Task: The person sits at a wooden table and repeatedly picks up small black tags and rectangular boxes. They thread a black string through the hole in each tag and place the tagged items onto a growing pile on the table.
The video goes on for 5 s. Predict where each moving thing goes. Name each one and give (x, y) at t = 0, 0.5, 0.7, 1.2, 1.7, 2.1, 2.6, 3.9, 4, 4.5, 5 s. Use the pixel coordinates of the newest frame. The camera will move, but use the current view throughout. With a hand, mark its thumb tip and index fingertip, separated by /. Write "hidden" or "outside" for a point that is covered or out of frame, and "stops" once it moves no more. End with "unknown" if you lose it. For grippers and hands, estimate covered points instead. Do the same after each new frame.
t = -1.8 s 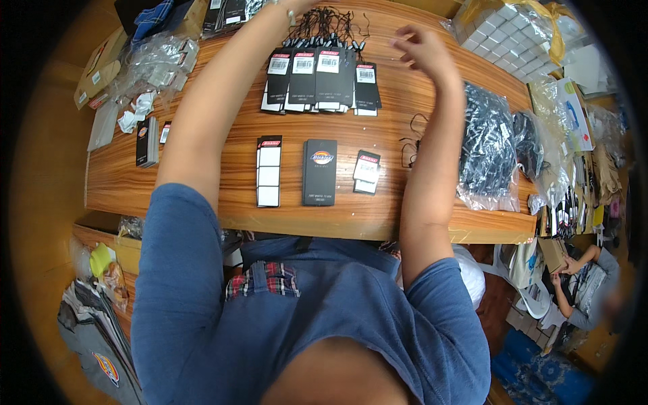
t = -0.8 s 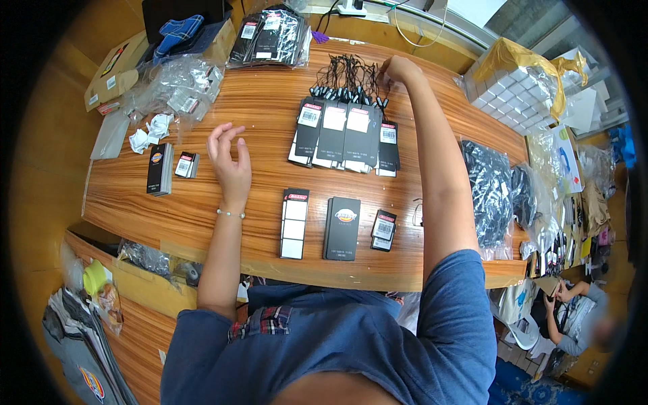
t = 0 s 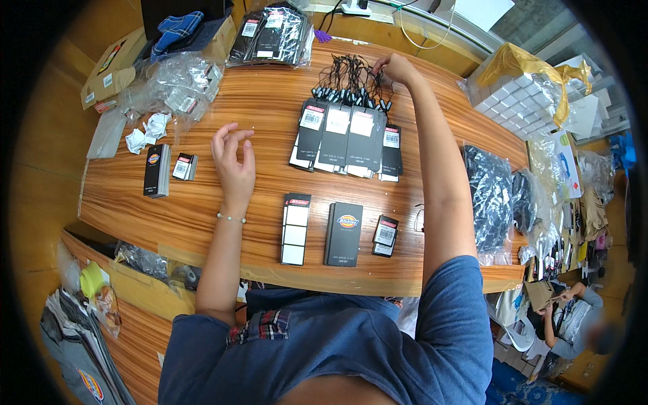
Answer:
black hang tag with barcode label: (344, 234) (344, 234) (344, 234) (342, 233) (361, 257) (394, 199) (426, 190) (410, 126) (403, 114) (393, 86) (397, 89)
black string with plastic seal: hidden hidden hidden hidden hidden hidden (437, 249) (518, 204) (524, 194) (414, 113) hidden
left hand: (246, 141)/(248, 134) (255, 141)/(255, 132) (311, 206)/(306, 180) (338, 233)/(335, 196) (353, 244)/(355, 231) (382, 177)/(388, 138) (436, 154)/(451, 116) (415, 105)/(427, 81) (397, 89)/(409, 70) (385, 78)/(391, 53) (389, 88)/(395, 61)
right hand: (383, 69)/(374, 70) (404, 84)/(397, 76) (403, 212)/(401, 208) (389, 236)/(399, 219) (373, 251)/(387, 230) (434, 258)/(435, 257) (430, 256)/(433, 256) (560, 191)/(553, 188) (572, 184)/(565, 179) (436, 93)/(447, 85) (421, 92)/(426, 85)

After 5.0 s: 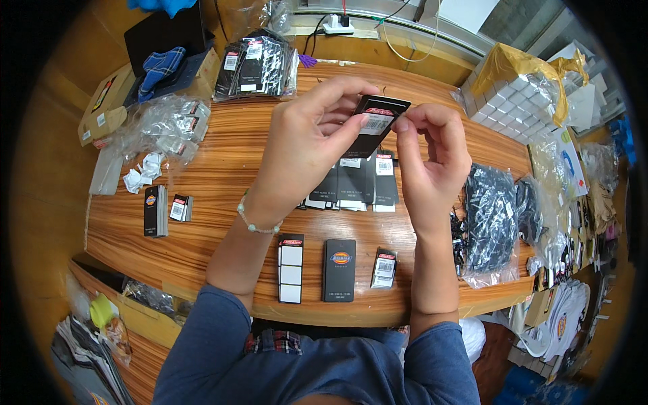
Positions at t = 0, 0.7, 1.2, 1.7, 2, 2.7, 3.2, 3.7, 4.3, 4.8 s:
black hang tag with barcode label: (375, 126) (377, 142) (375, 141) (371, 141) (382, 125) (360, 73) (393, 163) (421, 184) (411, 225) (366, 167)
black string with plastic seal: hidden hidden hidden (348, 189) (357, 180) (379, 169) (451, 124) (470, 132) (433, 176) (388, 142)
long tag with three white panels: (291, 268) (291, 268) (291, 268) (291, 268) (291, 268) (291, 268) (291, 268) (290, 268) (328, 192) (369, 128)
left hand: (368, 123)/(373, 91) (377, 130)/(382, 99) (376, 128)/(378, 98) (375, 126)/(379, 98) (382, 133)/(388, 103) (363, 130)/(393, 131) (390, 151)/(400, 119) (285, 257)/(284, 221) (324, 166)/(320, 116) (357, 126)/(360, 91)
right hand: (404, 123)/(409, 115) (399, 122)/(404, 116) (399, 119)/(406, 110) (395, 117)/(402, 108) (395, 118)/(402, 113) (414, 110)/(408, 104) (515, 113)/(507, 93) (506, 112)/(495, 88) (456, 128)/(450, 109) (400, 118)/(404, 110)

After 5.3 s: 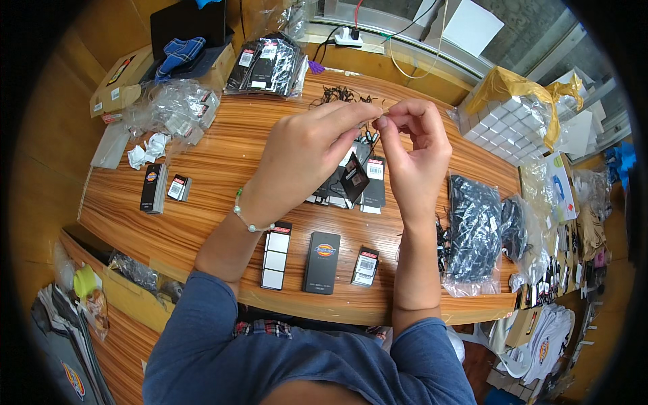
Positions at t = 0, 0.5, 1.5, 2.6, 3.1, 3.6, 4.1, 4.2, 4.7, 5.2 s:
black hang tag with barcode label: (353, 178) (332, 166) (380, 174) (340, 155) (357, 167) (358, 171) (357, 174) (352, 173) (348, 176) (348, 183)
black string with plastic seal: (373, 145) (370, 147) (420, 124) (369, 113) (369, 114) (366, 115) (361, 118) (358, 123) (355, 129) (361, 129)
long tag with three white panels: (356, 113) (353, 104) (352, 151) hidden hidden hidden hidden hidden hidden hidden
left hand: (355, 131)/(372, 110) (351, 130)/(378, 122) (385, 163)/(366, 144) (358, 115)/(362, 94) (354, 117)/(357, 92) (352, 116)/(356, 94) (348, 117)/(354, 100) (344, 122)/(352, 105) (343, 130)/(355, 114) (348, 125)/(358, 111)
right hand: (384, 120)/(390, 113) (394, 116)/(385, 109) (466, 111)/(460, 108) (395, 119)/(400, 102) (393, 123)/(403, 110) (386, 126)/(398, 114) (374, 134)/(385, 115) (370, 139)/(380, 116) (370, 136)/(381, 114) (371, 132)/(374, 115)

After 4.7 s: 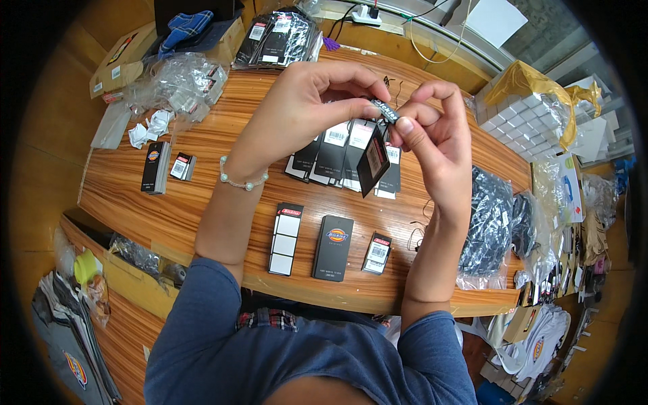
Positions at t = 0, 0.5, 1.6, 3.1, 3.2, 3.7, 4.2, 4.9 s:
black hang tag with barcode label: (374, 161) (373, 168) (367, 156) (402, 147) (396, 154) (382, 161) (385, 161) (391, 167)
black string with plastic seal: (385, 110) (391, 111) (432, 83) (416, 95) (410, 104) (395, 111) (389, 110) (397, 124)
long tag with three white panels: hidden hidden (362, 202) (408, 178) (399, 185) (379, 193) (381, 191) hidden
left hand: (371, 110)/(385, 94) (376, 105)/(388, 92) (408, 134)/(426, 104) (430, 72)/(435, 72) (427, 73)/(431, 76) (414, 75)/(416, 79) (403, 78)/(400, 77) (334, 251)/(333, 211)
right hand: (401, 120)/(413, 97) (403, 116)/(405, 97) (434, 87)/(417, 85) (410, 139)/(413, 118) (404, 146)/(406, 127) (393, 150)/(397, 137) (396, 148)/(400, 135) (381, 256)/(391, 237)

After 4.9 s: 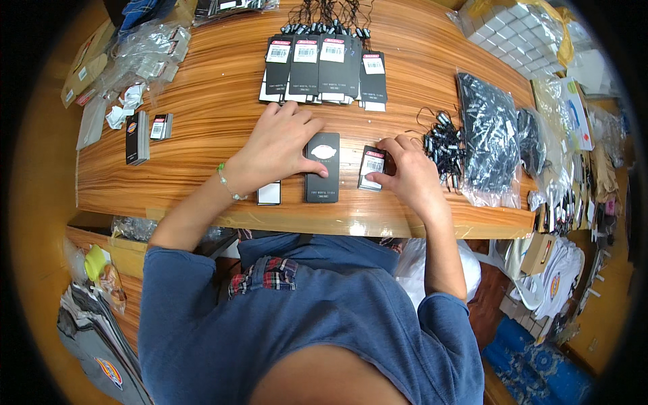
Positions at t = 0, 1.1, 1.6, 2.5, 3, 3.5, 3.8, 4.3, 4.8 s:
black hang tag with barcode label: (322, 167) (339, 174) (359, 10) (392, 99) (306, 31) (326, 40) (328, 41) (311, 38) (334, 8)
black string with plastic seal: hidden hidden (422, 159) (420, 55) outside outside outside outside (391, 16)
left hand: (323, 171)/(316, 129) (336, 161)/(341, 148) outside (396, 82)/(408, 73) (301, 14)/(308, 6) (328, 22)/(333, 14) (333, 22)/(336, 12) (312, 20)/(319, 11) outside
right hand: (377, 172)/(386, 149) (352, 169)/(367, 157) (423, 165)/(424, 158) (427, 50)/(426, 49) outside outside outside outside outside

